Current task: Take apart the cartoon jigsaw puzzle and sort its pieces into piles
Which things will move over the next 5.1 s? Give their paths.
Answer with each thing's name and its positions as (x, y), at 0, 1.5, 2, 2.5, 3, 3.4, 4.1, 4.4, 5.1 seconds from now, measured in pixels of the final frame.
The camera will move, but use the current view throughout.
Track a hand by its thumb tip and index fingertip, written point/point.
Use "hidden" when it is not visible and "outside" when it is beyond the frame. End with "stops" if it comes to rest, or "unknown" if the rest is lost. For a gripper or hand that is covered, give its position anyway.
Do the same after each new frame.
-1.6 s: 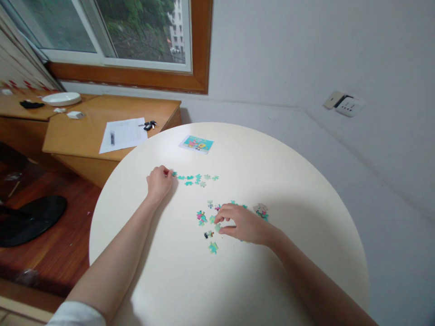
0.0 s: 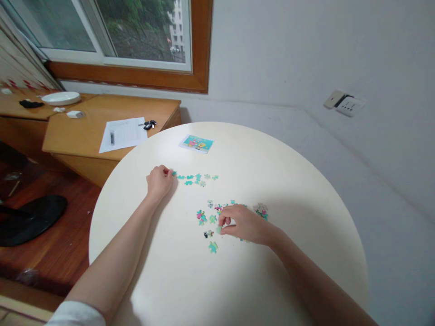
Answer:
pale green puzzle piece: (220, 230) (220, 203) (221, 199) (222, 197) (221, 198) (221, 199) (219, 199) (215, 193) (205, 186)
left hand: (170, 170)/(169, 174) (214, 199)/(212, 198) (225, 206)/(220, 200) (224, 205)/(220, 199) (225, 206)/(219, 201) (225, 208)/(220, 201) (224, 206)/(222, 197) (219, 198)/(218, 190) (206, 189)/(204, 188)
right hand: (222, 231)/(222, 230) (222, 204)/(223, 204) (223, 201)/(224, 201) (225, 198)/(225, 200) (226, 199)/(224, 199) (226, 199)/(223, 200) (226, 199)/(220, 198) (225, 201)/(218, 196) (220, 206)/(216, 206)

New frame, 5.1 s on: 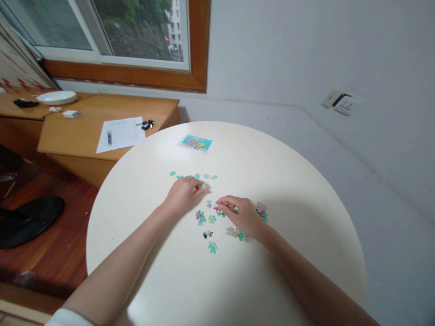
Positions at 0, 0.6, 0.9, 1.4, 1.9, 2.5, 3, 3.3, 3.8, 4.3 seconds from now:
pale green puzzle piece: (204, 187) (198, 185) stops
pale green puzzle piece: hidden hidden hidden hidden hidden (232, 231) (233, 214) (230, 210) (226, 203) (222, 200)
left hand: (205, 189)/(203, 188) (200, 188)/(196, 192) (196, 188)/(190, 194) (195, 189)/(190, 195) (194, 189)/(190, 194) (196, 189)/(191, 193) (197, 189)/(195, 187) (202, 187)/(201, 191) (229, 209)/(218, 213) (222, 204)/(218, 207)
right hand: (219, 206)/(215, 206) (218, 208)/(214, 208) (218, 208)/(214, 209) (218, 208)/(214, 209) (222, 206)/(218, 208) (234, 236)/(232, 233) (231, 219)/(234, 220) (229, 214)/(229, 216) (228, 203)/(218, 200) (227, 202)/(218, 198)

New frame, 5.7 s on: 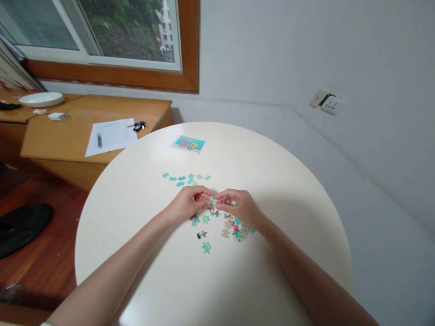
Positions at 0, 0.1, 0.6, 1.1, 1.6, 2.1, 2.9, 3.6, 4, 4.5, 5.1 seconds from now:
pale green puzzle piece: (212, 199) (211, 198) (201, 186) (194, 185) (194, 188) stops
turquoise puzzle piece: (226, 233) (226, 233) (226, 233) (226, 233) (218, 224) (212, 212) (212, 210) (212, 201) stops
left hand: (213, 202)/(213, 200) (212, 202)/(213, 200) (197, 186)/(200, 187) (190, 188)/(192, 191) (190, 188)/(194, 191) (189, 188)/(192, 190) (189, 186)/(192, 188) (214, 206)/(216, 198) (213, 203)/(216, 197) (211, 203)/(215, 199) (211, 202)/(215, 203)
right hand: (215, 205)/(214, 201) (216, 205)/(214, 201) (222, 234)/(219, 227) (224, 241)/(224, 233) (218, 228)/(220, 232) (217, 211)/(214, 217) (217, 210)/(216, 216) (216, 203)/(216, 206) (216, 204)/(216, 199) stops

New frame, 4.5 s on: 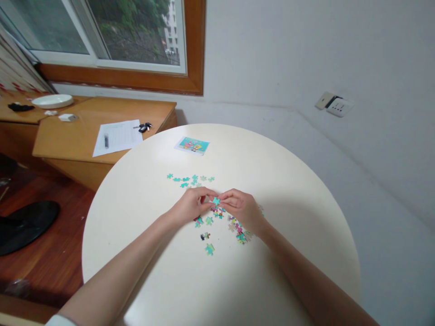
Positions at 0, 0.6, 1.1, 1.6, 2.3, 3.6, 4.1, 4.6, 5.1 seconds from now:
turquoise puzzle piece: (216, 201) (216, 203) (176, 178) (177, 185) stops
left hand: (216, 204)/(219, 200) (215, 204)/(219, 205) (175, 171)/(176, 174) (177, 180)/(177, 185) (177, 183)/(178, 185) (177, 181)/(176, 185) (177, 181)/(175, 185) (168, 170)/(164, 180) (167, 170)/(161, 180)
right hand: (219, 205)/(220, 201) (218, 205)/(219, 204) (220, 202)/(220, 200) (222, 202)/(220, 201) (220, 205)/(216, 204) (212, 256)/(210, 244) (219, 240)/(217, 235) (211, 260)/(209, 248) (211, 253)/(208, 247)

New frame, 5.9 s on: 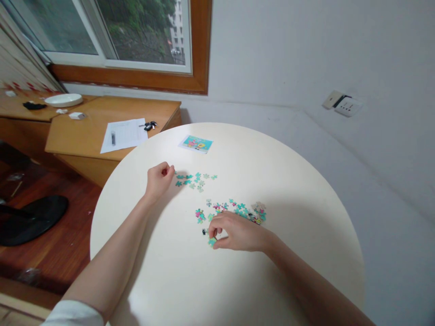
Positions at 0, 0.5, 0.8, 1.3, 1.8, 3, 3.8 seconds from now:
green and yellow puzzle piece: (212, 242) (210, 238) (211, 219) (215, 204) (215, 203) (169, 177) (172, 179)
left hand: (173, 168)/(167, 177) (173, 168)/(169, 177) (179, 168)/(173, 178) (206, 188)/(201, 195) (214, 201)/(208, 208) (168, 171)/(168, 178) (170, 176)/(169, 183)
right hand: (214, 248)/(212, 242) (213, 241)/(213, 239) (211, 220)/(212, 221) (215, 205)/(218, 203) (215, 204)/(217, 202) (217, 205)/(217, 205) (218, 205)/(216, 207)

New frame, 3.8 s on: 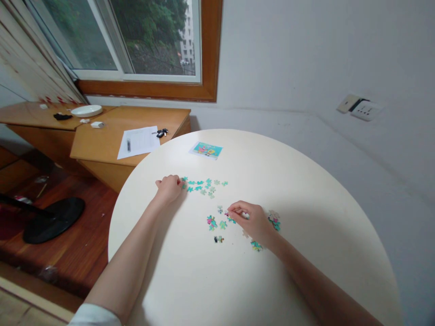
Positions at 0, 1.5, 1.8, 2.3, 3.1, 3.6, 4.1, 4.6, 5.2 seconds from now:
left hand: (182, 182)/(180, 188) (182, 176)/(178, 180) (183, 176)/(179, 180) (183, 176)/(179, 180) (185, 174)/(181, 179) (185, 175)/(181, 179) (186, 176)/(184, 178) stops
right hand: (230, 212)/(228, 214) (227, 224)/(221, 218) (235, 216)/(226, 215) (245, 227)/(242, 223) (249, 210)/(250, 214) (258, 212)/(257, 213) (257, 229)/(257, 226) (257, 224)/(259, 226) (256, 220)/(255, 224)

